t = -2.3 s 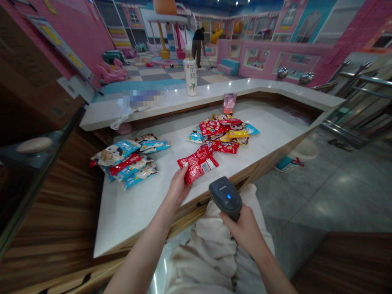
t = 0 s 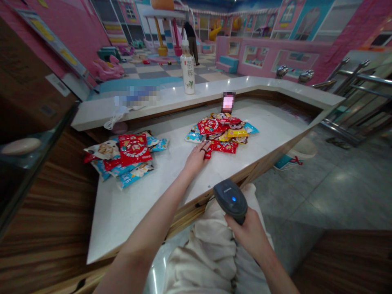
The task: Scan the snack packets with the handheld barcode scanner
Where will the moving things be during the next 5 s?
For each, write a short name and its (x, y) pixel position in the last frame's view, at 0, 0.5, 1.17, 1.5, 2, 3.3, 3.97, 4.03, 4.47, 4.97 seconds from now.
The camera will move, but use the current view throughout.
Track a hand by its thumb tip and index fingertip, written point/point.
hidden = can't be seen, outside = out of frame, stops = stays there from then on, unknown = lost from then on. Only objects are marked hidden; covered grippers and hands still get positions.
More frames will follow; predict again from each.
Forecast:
handheld barcode scanner: (231, 199) (228, 199) (226, 198) (225, 198) (226, 199) (232, 195) (231, 197) (231, 198) (225, 198) (220, 196)
red snack packet: (206, 150) (200, 163) (197, 164) (197, 165) (194, 164) (156, 152) stops
red snack packet: (210, 126) (210, 126) (210, 126) (210, 126) (210, 126) (213, 126) (199, 147) (199, 152) (201, 159) (203, 159)
left hand: (208, 158)/(211, 143) (194, 162)/(196, 160) (188, 163)/(192, 161) (188, 164)/(194, 161) (186, 163)/(190, 161) (209, 137)/(210, 121) (192, 149)/(194, 146) (193, 154)/(195, 152) (193, 162)/(195, 160) (196, 165)/(198, 159)
right hand: (228, 214)/(226, 214) (225, 216)/(222, 213) (222, 215)/(220, 213) (222, 215)/(221, 214) (224, 215)/(222, 215) (229, 210)/(225, 207) (228, 212)/(226, 212) (228, 213)/(226, 212) (221, 213)/(218, 209) (216, 210)/(213, 204)

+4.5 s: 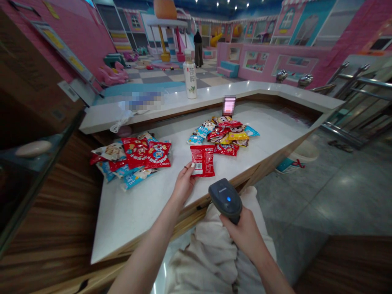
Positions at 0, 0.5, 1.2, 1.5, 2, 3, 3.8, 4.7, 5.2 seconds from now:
red snack packet: (203, 161) (204, 161) (157, 150) (138, 146) (142, 147) stops
light blue snack packet: (205, 129) (205, 129) (205, 129) (205, 129) (205, 129) (200, 152) (199, 166) (136, 154) (139, 165)
right hand: (223, 215)/(220, 211) (217, 211)/(215, 205) (223, 214)/(220, 211) (224, 215)/(221, 212) (228, 212)/(225, 211) (229, 216)/(227, 215) stops

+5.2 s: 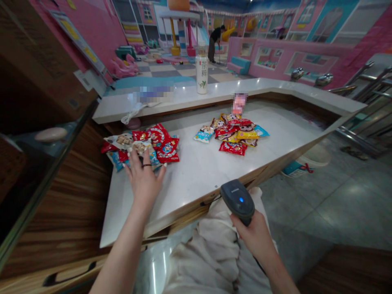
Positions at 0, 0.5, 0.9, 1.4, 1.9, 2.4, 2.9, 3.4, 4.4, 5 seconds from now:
handheld barcode scanner: (238, 200) (237, 198) (240, 198) (238, 199) (236, 200) (235, 197) (237, 200) (233, 201) (243, 195) (248, 194)
light blue snack packet: (147, 157) (158, 175) stops
light blue snack packet: (205, 134) (205, 134) (206, 133) (206, 149) (210, 163) (209, 162) (207, 162) (115, 170) (116, 174) (116, 174)
red snack packet: (240, 124) (240, 124) (240, 124) (240, 124) (240, 124) (240, 124) (240, 124) (240, 124) (243, 122) (227, 113)
left hand: (165, 166)/(147, 149) (199, 152)/(192, 135) (211, 143)/(207, 130) (199, 149)/(200, 146) (194, 160)/(199, 161) (192, 160)/(197, 161) (191, 162)/(195, 161) (123, 185)/(108, 175) (237, 133)/(238, 117) (227, 113)/(227, 118)
right hand: (232, 214)/(230, 214) (233, 211)/(231, 210) (235, 210)/(232, 206) (234, 213)/(232, 213) (233, 215)/(230, 214) (232, 212)/(229, 210) (232, 214)/(230, 213) (228, 216)/(227, 219) (239, 208)/(236, 205) (244, 206)/(241, 203)

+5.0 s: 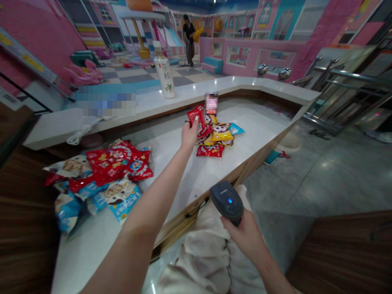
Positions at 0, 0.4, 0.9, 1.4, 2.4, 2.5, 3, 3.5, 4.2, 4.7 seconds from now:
handheld barcode scanner: (227, 201) (218, 208) (209, 210) (209, 211) (212, 210) (214, 209) (222, 203) (224, 202) (210, 212) (210, 213)
red snack packet: (197, 118) (186, 170) (186, 170) (186, 171) (94, 169) (88, 174) (98, 180) stops
red snack packet: (205, 133) (205, 133) (205, 133) (205, 133) (205, 133) (205, 133) (204, 132) (190, 132) (186, 168) (187, 168)
left hand: (197, 118)/(199, 122) (180, 166)/(185, 163) (178, 169)/(187, 167) (180, 169)/(188, 167) (122, 170)/(91, 157) (128, 167)/(98, 152) (206, 142)/(203, 128) (188, 133)/(190, 133) (175, 169)/(182, 168) (175, 168)/(183, 168)
right hand: (224, 216)/(221, 213) (215, 225)/(213, 222) (206, 228)/(203, 217) (206, 229)/(204, 223) (210, 228)/(208, 229) (211, 227)/(210, 227) (219, 219)/(217, 215) (221, 218)/(219, 216) (208, 232)/(204, 224) (207, 233)/(204, 226)

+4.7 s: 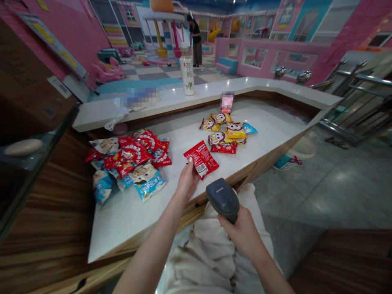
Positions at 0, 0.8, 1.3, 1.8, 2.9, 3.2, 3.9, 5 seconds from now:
handheld barcode scanner: (223, 198) (226, 197) (230, 194) (232, 195) (219, 201) (219, 200) (219, 201) (225, 199)
red snack packet: (202, 159) (178, 126) (168, 135) stops
yellow snack packet: (217, 138) (217, 138) (217, 138) (224, 135) (199, 165) (199, 166) (197, 164) (180, 147)
left hand: (192, 157)/(198, 158) (179, 132)/(182, 126) (208, 141)/(207, 129) (223, 146)/(225, 136) (192, 162)/(200, 161) (192, 162)/(200, 161) (198, 165)/(199, 162) (183, 153)/(180, 147)
right hand: (221, 215)/(217, 209) (224, 211)/(222, 210) (227, 209)/(225, 206) (229, 208)/(227, 205) (217, 217)/(213, 209) (216, 217)/(212, 208) (216, 217)/(212, 207) (223, 215)/(219, 211)

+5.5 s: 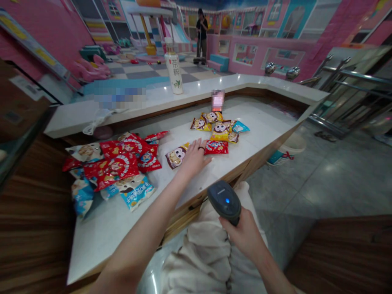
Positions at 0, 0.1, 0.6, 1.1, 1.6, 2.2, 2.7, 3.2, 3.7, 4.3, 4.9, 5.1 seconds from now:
handheld barcode scanner: (225, 201) (225, 200) (227, 199) (222, 200) (221, 197) (225, 197) (228, 195) (233, 193) (230, 196) (225, 198) stops
red snack packet: (216, 147) (217, 147) (206, 154) (194, 168) (194, 168) (172, 145) (166, 152) stops
yellow snack packet: (221, 131) (221, 131) (221, 131) (221, 131) (221, 131) (221, 131) (221, 131) (221, 129) (203, 147) (194, 166) (165, 149) (154, 143)
left hand: (215, 159)/(208, 144) (222, 158)/(219, 143) (206, 157)/(204, 150) (190, 167)/(191, 164) (193, 169)/(194, 166) (176, 152)/(171, 141) (193, 149)/(184, 136) (222, 140)/(223, 127) (200, 149)/(201, 150) (187, 168)/(190, 165) unknown
right hand: (222, 216)/(220, 214) (222, 215)/(220, 213) (223, 215)/(220, 211) (218, 217)/(215, 214) (218, 212)/(215, 210) (220, 213)/(219, 209) (224, 209)/(222, 206) (230, 206)/(228, 204) (226, 211)/(224, 207) (220, 215)/(218, 212) (223, 216)/(220, 214) (224, 215)/(221, 214)

